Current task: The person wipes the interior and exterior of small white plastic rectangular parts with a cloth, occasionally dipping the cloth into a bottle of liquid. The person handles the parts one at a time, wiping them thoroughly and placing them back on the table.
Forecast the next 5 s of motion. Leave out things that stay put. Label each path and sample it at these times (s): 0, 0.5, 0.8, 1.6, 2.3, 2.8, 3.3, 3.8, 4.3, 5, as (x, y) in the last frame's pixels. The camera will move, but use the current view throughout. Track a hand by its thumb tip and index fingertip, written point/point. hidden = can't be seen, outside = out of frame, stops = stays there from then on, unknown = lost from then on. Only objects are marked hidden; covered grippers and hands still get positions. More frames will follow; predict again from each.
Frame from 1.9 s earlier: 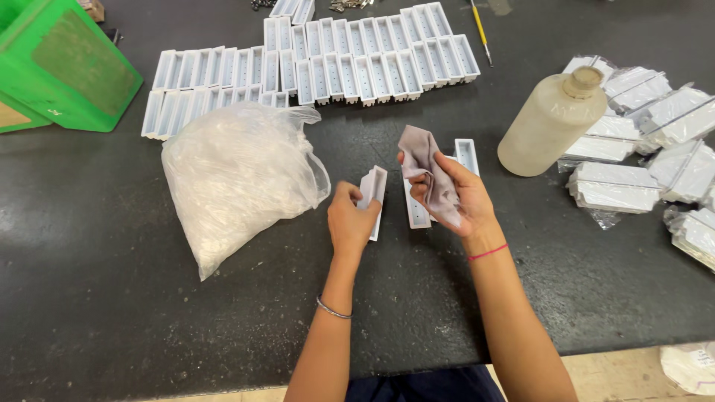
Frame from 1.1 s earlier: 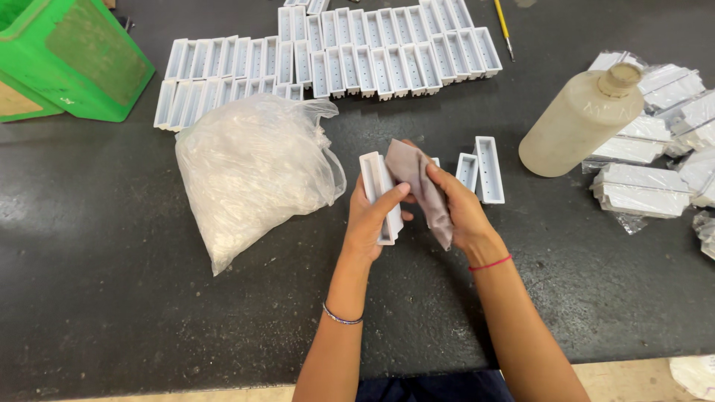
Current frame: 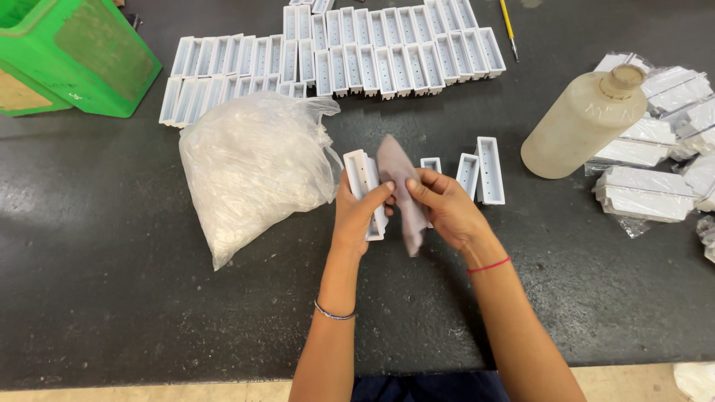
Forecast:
pinkish-grey cloth: (402, 192) (455, 143) (439, 168) (396, 167) (360, 217) (372, 192) (378, 184) (386, 194) (380, 194) (389, 214)
white rectangular plastic part: (365, 194) (391, 187) (387, 189) (403, 210) (381, 189) (372, 188) (380, 190) (166, 265) (248, 229) (251, 233)
small crumpled clear wrapper: hidden hidden hidden hidden hidden hidden hidden hidden (327, 317) (347, 211)
left hand: (389, 185)/(373, 168) (371, 171)/(384, 155) (373, 170)/(387, 157) (395, 179)/(398, 162) (368, 175)/(370, 154) (347, 168)/(358, 152) (366, 164)/(376, 147) (127, 260)/(132, 240) (217, 235)/(211, 218) (218, 236)/(209, 218)
right hand: (411, 180)/(399, 177) (458, 146)/(462, 126) (450, 160)/(441, 142) (415, 178)/(410, 161) (381, 223)/(371, 211) (391, 200)/(385, 186) (398, 197)/(394, 184) (396, 184)/(394, 172) (395, 194)/(390, 182) (348, 213)/(349, 197)

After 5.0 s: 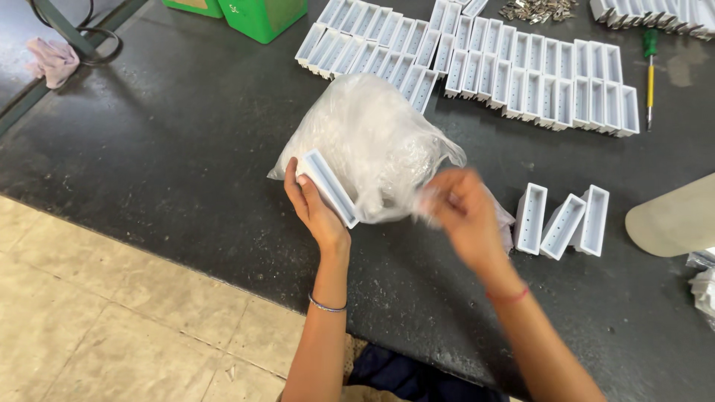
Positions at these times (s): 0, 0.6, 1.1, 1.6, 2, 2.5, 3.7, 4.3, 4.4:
white rectangular plastic part: (328, 189) (357, 201) (341, 234) (329, 221) (338, 224) (377, 249) (380, 265) (356, 249) (362, 240)
translucent plastic bag of wrappers: (366, 145) (350, 140) (342, 143) (321, 148) (321, 166) (345, 179) (355, 187) (344, 178) (355, 171)
left hand: (302, 179)/(297, 160) (373, 199)/(344, 176) (363, 231)/(330, 200) (351, 223)/(326, 174) (359, 226)/(337, 179) (398, 254)/(393, 204) (397, 273)/(399, 217) (375, 255)/(377, 201) (377, 247)/(382, 194)
right hand: (428, 206)/(435, 192) (381, 177)/(383, 170) (313, 204)/(307, 196) (327, 198)/(319, 186) (377, 206)/(371, 203) (373, 224)/(363, 196) (443, 213)/(434, 202) (404, 191)/(412, 166) (418, 186)/(429, 172)

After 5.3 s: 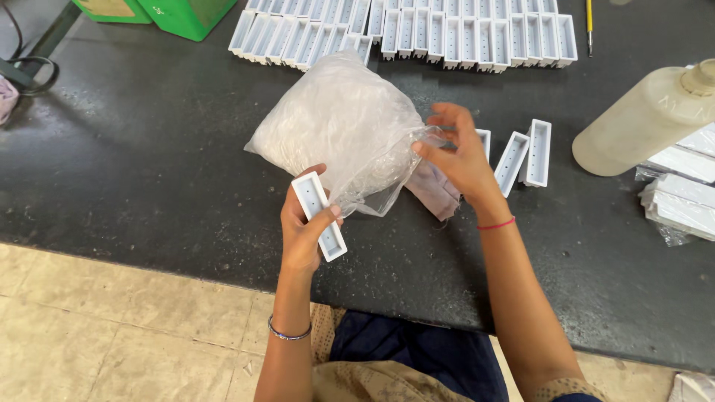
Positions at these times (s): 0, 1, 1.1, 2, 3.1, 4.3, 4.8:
white rectangular plastic part: (320, 216) (331, 309) (342, 296) (327, 308) (330, 163) (376, 142) (386, 143)
white rectangular plastic part: (481, 147) (481, 147) (481, 147) (481, 147) (481, 147) (481, 147) (504, 142)
white rectangular plastic part: (511, 163) (511, 163) (511, 163) (511, 163) (511, 163) (511, 163) (531, 139)
white rectangular plastic part: (538, 153) (538, 153) (538, 153) (538, 153) (538, 153) (538, 153) (555, 139)
translucent plastic bag of wrappers: (344, 134) (441, 383) (437, 371) (428, 377) (418, 358) (411, 293) (411, 293)
left hand: (337, 211)/(321, 169) (366, 306)/(350, 243) (376, 292)/(356, 237) (353, 309)/(342, 250) (341, 143)/(356, 130) (359, 123)/(378, 123) (367, 127)/(389, 128)
right hand: (416, 150)/(437, 109) (527, 390)/(515, 362) (528, 389)/(522, 369) (424, 366)/(393, 330) (457, 401)/(406, 368) (452, 193)/(452, 160) (493, 171)/(494, 141)

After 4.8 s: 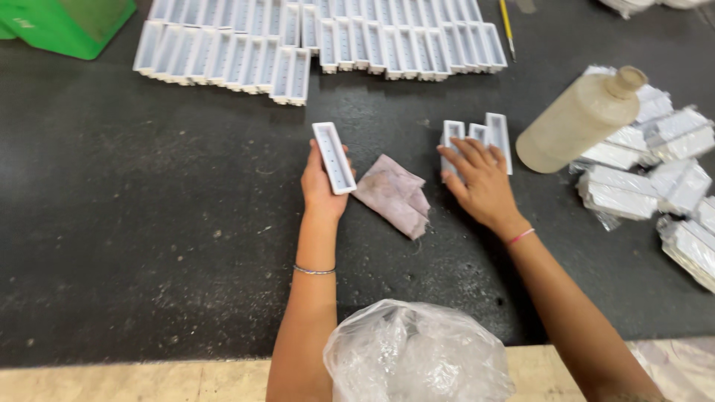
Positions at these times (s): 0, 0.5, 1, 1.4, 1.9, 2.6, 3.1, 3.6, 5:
pinkish-grey cloth: (394, 195) (375, 180) (408, 146) (388, 142) (385, 146) (393, 162) (391, 149) (400, 167) (384, 175)
white rectangular plastic part: (334, 157) (342, 158) (361, 163) (374, 181) (348, 168) (346, 163) (373, 170) (338, 161) (328, 174)
left hand: (311, 143)/(334, 141) (321, 134)/(349, 126) (341, 133)/(358, 131) (362, 144)/(371, 139) (334, 138)/(351, 135) (328, 141)/(345, 140) (347, 139)/(370, 132) (309, 138)/(339, 133) (321, 143)/(325, 152)
right hand: (445, 176)/(441, 147) (381, 208)/(372, 181) (412, 147)/(406, 130) (390, 160)/(383, 146) (393, 160)/(386, 145) (397, 156)/(392, 145) (386, 175)/(376, 154) (397, 158)/(394, 145) (387, 182)/(374, 174)

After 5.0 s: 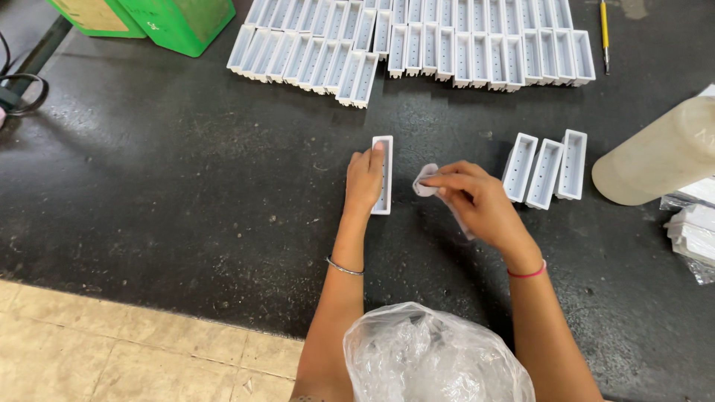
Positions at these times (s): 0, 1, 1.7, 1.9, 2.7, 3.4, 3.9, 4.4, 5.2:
pinkish-grey cloth: (432, 185) (399, 151) (535, 126) (508, 132) (440, 120) (462, 136) (398, 222) (466, 184) (431, 188)
white rectangular plastic part: (382, 175) (381, 97) stops
white rectangular plastic part: (518, 168) (518, 168) (518, 168) (515, 169) (420, 162) (409, 160) (383, 149) (416, 172) (385, 162)
left hand: (380, 145)/(383, 153) (348, 142)/(353, 142) (439, 177)/(437, 166) (432, 175)/(432, 167) (411, 140)/(429, 137) (403, 137)/(421, 123) (371, 133)/(387, 117) (402, 148)/(434, 149) (352, 136)/(394, 128)
right hand: (439, 191)/(426, 182) (388, 125)/(384, 107) (535, 128)/(539, 114) (520, 141)/(515, 137) (444, 121)/(436, 95) (471, 149)/(459, 131) (413, 226)/(398, 217) (471, 178)/(471, 160) (441, 199)/(434, 186)

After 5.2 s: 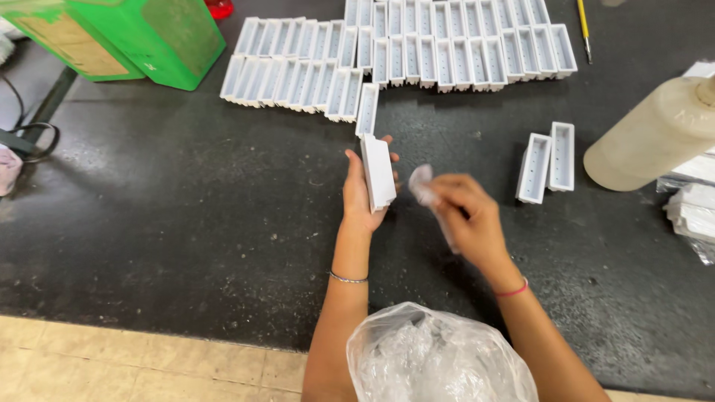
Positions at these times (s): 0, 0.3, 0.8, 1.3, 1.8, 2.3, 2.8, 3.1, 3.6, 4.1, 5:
pinkish-grey cloth: (427, 192) (449, 197) (457, 191) (460, 197) (454, 184) (456, 191) (477, 185) (458, 180) (447, 197) (464, 203) (432, 245)
white rectangular plastic part: (378, 172) (381, 174) (391, 180) (421, 199) (406, 196) (414, 200) (417, 195) (424, 193) (432, 198) (410, 178) (419, 179)
left hand: (347, 149)/(386, 137) (359, 154)/(381, 141) (373, 151)/(399, 150) (431, 170)/(453, 162) (413, 169)/(437, 164) (417, 171)/(444, 169) (404, 155)/(443, 156) (422, 164)/(440, 167) (430, 164)/(439, 164) (400, 152)/(415, 155) (411, 145)/(416, 138)
right hand: (437, 202)/(429, 190) (453, 186)/(447, 180) (469, 176)/(461, 174) (474, 176)/(464, 172) (485, 168)/(486, 163) (480, 173)/(457, 169) (487, 166)/(490, 164) (465, 178)/(468, 159) (457, 193)/(449, 177) (468, 185)/(476, 164) (431, 226)/(420, 217)

